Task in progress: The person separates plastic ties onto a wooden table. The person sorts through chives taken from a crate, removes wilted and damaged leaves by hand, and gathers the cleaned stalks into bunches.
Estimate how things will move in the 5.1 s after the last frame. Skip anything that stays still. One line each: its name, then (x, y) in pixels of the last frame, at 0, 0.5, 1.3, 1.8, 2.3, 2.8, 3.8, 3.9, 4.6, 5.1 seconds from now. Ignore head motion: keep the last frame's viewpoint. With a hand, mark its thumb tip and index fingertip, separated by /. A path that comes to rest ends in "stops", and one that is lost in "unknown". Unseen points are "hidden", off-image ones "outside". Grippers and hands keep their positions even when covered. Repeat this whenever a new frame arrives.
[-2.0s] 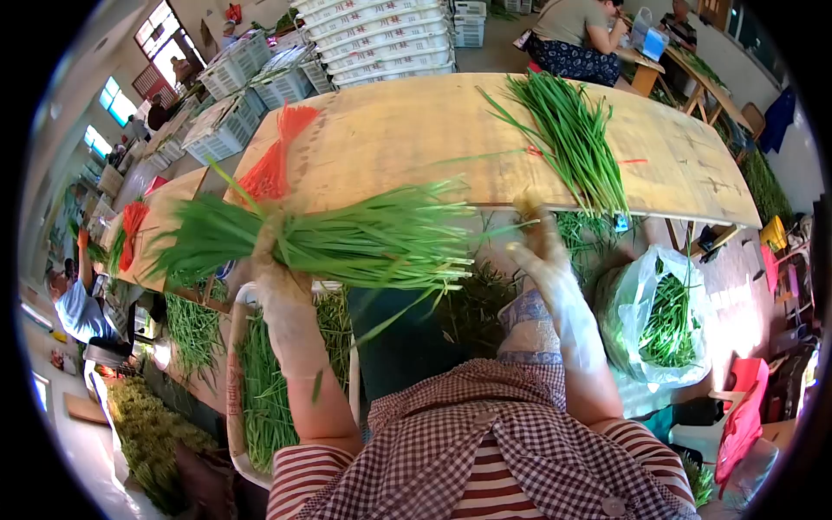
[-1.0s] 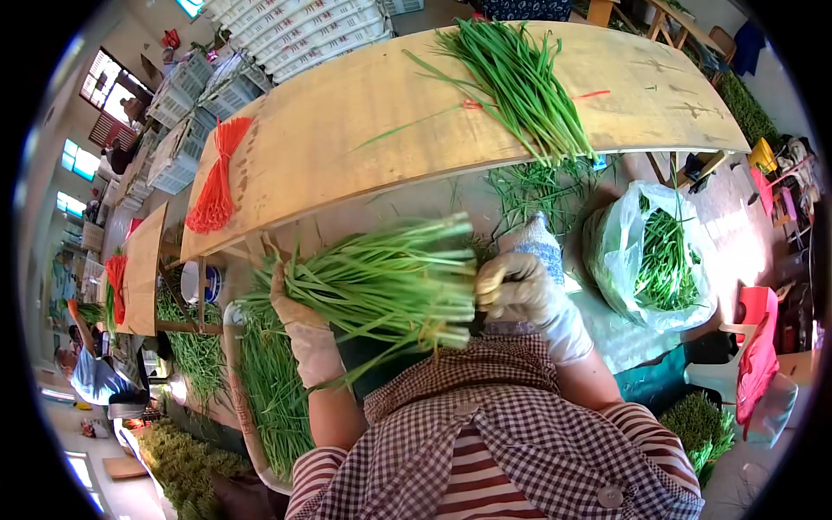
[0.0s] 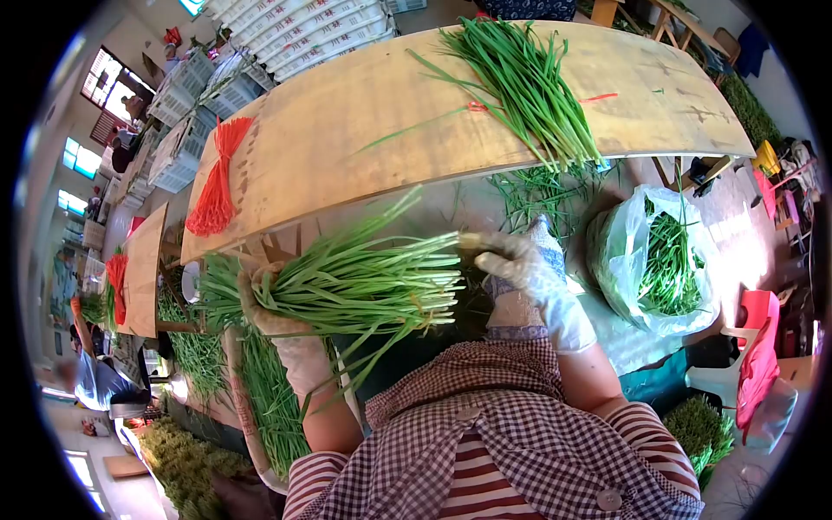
bunch of green chives: (338, 286) (333, 286) (334, 291) (325, 303) (329, 296) (306, 279) (291, 272) (291, 272) (294, 271) (308, 264)
left hand: (246, 276)/(258, 285) (243, 272)/(256, 286) (249, 270)/(263, 260) (231, 286)/(241, 285) (236, 280)/(251, 269) (224, 287)/(241, 287) (208, 289)/(221, 267) (209, 291)/(222, 268) (198, 294)/(212, 272) (211, 273)/(225, 251)
right hand: (472, 263)/(463, 247) (446, 258)/(444, 228) (427, 261)/(420, 242) (461, 234)/(454, 215) (461, 240)/(450, 235) (408, 242)/(412, 228) (422, 232)/(418, 223) (432, 227)/(430, 212) (416, 253)/(415, 231) (408, 251)/(414, 239)

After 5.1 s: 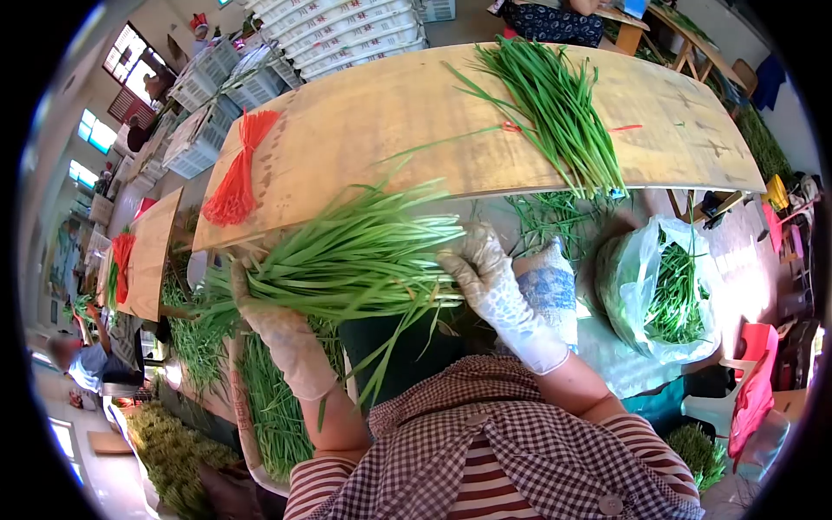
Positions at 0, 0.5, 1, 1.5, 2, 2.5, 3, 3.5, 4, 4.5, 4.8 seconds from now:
bunch of green chives: (335, 266) (333, 265) (326, 272) (327, 266) (328, 266) (326, 258) (327, 265) (317, 262) (326, 249) (334, 248) (335, 245)
left hand: (233, 265)/(250, 245) (222, 285)/(239, 284) (224, 287)/(237, 287) (230, 283)/(239, 274) (232, 277)/(244, 265) (233, 278)/(242, 268) (236, 277)/(247, 265) (223, 285)/(233, 280) (238, 280)/(245, 260) (240, 276)/(254, 258) (239, 272)/(255, 252)
right hand: (440, 263)/(447, 252) (428, 271)/(427, 267) (450, 283)/(439, 274) (440, 281)/(432, 256) (454, 275)/(447, 269) (454, 262)/(448, 261) (420, 275)/(417, 268) (500, 259)/(491, 253) (445, 268)/(433, 278) (407, 272)/(406, 257) (418, 266)/(413, 257)

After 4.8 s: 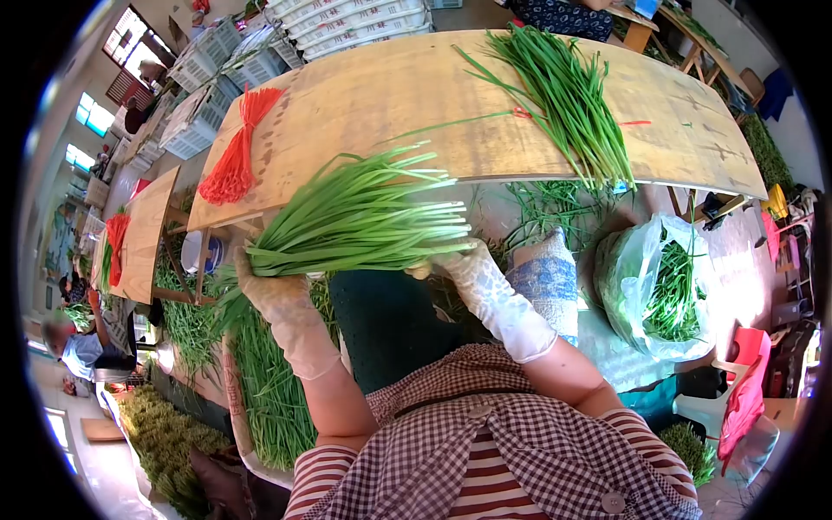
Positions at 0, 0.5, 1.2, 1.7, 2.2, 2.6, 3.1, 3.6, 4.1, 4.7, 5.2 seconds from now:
bunch of green chives: (338, 224) (328, 219) (326, 220) (320, 180) (333, 153) (338, 160) (342, 143) (340, 134) (315, 260) (313, 268) (347, 277)
left hand: (236, 250)/(253, 229) (227, 253)/(241, 231) (227, 251)/(238, 222) (218, 226)/(228, 202) (214, 194)/(227, 169) (213, 191)/(228, 162) (214, 178)/(226, 151) (214, 167)/(226, 138) (197, 215)/(210, 222) (217, 261)/(230, 273) (248, 247)/(259, 259)
right hand: (427, 247)/(420, 238) (462, 255)/(455, 254) (427, 267)/(427, 251) (482, 212)/(480, 200) (422, 215)/(415, 190) (450, 230)/(439, 193) (440, 251)/(437, 217) (478, 227)/(479, 221) (453, 256)/(443, 243) (501, 228)/(497, 213) (438, 246)/(425, 223)

